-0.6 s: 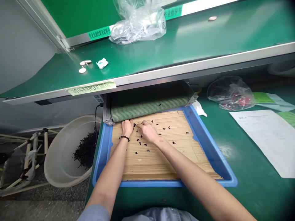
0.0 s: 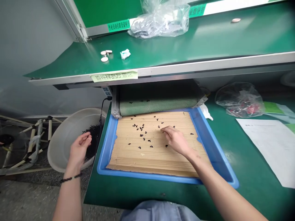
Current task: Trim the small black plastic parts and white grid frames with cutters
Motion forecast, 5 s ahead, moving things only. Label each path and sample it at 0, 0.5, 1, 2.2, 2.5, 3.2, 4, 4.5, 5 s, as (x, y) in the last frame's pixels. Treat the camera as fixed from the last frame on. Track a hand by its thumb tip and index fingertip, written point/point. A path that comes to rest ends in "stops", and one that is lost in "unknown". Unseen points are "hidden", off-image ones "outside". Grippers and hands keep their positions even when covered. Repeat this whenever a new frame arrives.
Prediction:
bunch of small black plastic parts: (142, 130) (142, 130) (142, 130) (142, 130) (142, 130) (142, 130) (142, 130) (142, 130) (151, 144)
left hand: (93, 138)/(89, 133) (124, 138)/(127, 131) (128, 125)/(128, 119) (120, 138)/(124, 131) (135, 144)/(138, 137) (137, 122)/(139, 117) (96, 139)/(97, 131) (137, 131)/(142, 126) (142, 132)/(147, 126)
right hand: (167, 133)/(161, 131) (186, 136)/(182, 131) (180, 134)/(173, 129) (176, 133)/(169, 129) (173, 138)/(168, 134) (164, 129)/(158, 124) (178, 145)/(173, 142) (168, 142)/(164, 139) (153, 131)/(150, 128)

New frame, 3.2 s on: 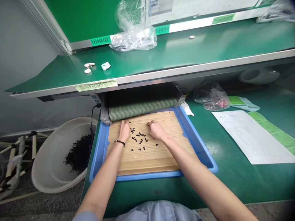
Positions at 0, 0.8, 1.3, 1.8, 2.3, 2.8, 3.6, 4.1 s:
bunch of small black plastic parts: (139, 137) (139, 137) (139, 137) (139, 144) (139, 144) (139, 148) (123, 155) (104, 155)
left hand: (128, 126)/(129, 121) (87, 147)/(87, 139) (128, 134)/(133, 129) (133, 135)/(137, 129) (132, 142)/(139, 137) (136, 150)/(138, 140) (129, 140)/(129, 142) (115, 142)/(116, 141)
right hand: (153, 129)/(147, 125) (166, 142)/(162, 140) (157, 141)/(153, 138) (143, 133)/(140, 129) (146, 140)/(140, 138) (144, 149)/(142, 143) (133, 141)/(128, 140) (137, 152)/(133, 152)

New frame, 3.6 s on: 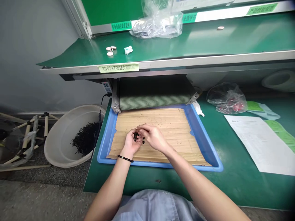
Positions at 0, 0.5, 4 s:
bunch of small black plastic parts: (136, 136) (123, 136) outside
left hand: (137, 129)/(137, 130) (123, 129)/(125, 128) outside
right hand: (142, 129)/(137, 128) (143, 142)/(139, 141) outside

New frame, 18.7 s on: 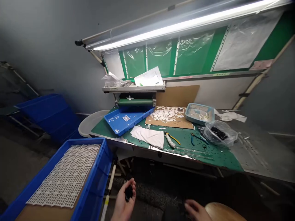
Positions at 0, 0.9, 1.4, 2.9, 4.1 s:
bunch of small black plastic parts: (129, 193) (157, 138) (161, 134) (177, 132) (177, 132)
yellow cutters with white-wrapped handle: (171, 140) (174, 124) (175, 117) stops
blue-handled cutters: (196, 138) (196, 138) (196, 138) (195, 137) (202, 140)
left hand: (131, 183)/(131, 180) (161, 131)/(162, 130) (165, 127)/(166, 126) (168, 122)/(159, 119) unknown
right hand: (182, 195)/(181, 194) (176, 123)/(177, 124) (180, 135)/(177, 137) (194, 132)/(190, 133) (200, 136)/(198, 137)

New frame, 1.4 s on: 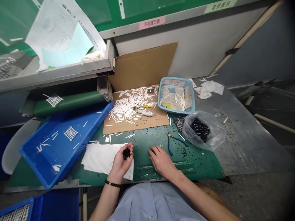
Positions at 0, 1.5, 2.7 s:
bunch of small black plastic parts: (126, 153) (148, 139) (148, 139)
blue-handled cutters: (173, 141) (172, 150) (181, 152)
left hand: (128, 146)/(130, 143) (130, 143)/(118, 133) unknown
right hand: (152, 154)/(149, 154) (171, 151)/(165, 146) (179, 155)/(175, 149)

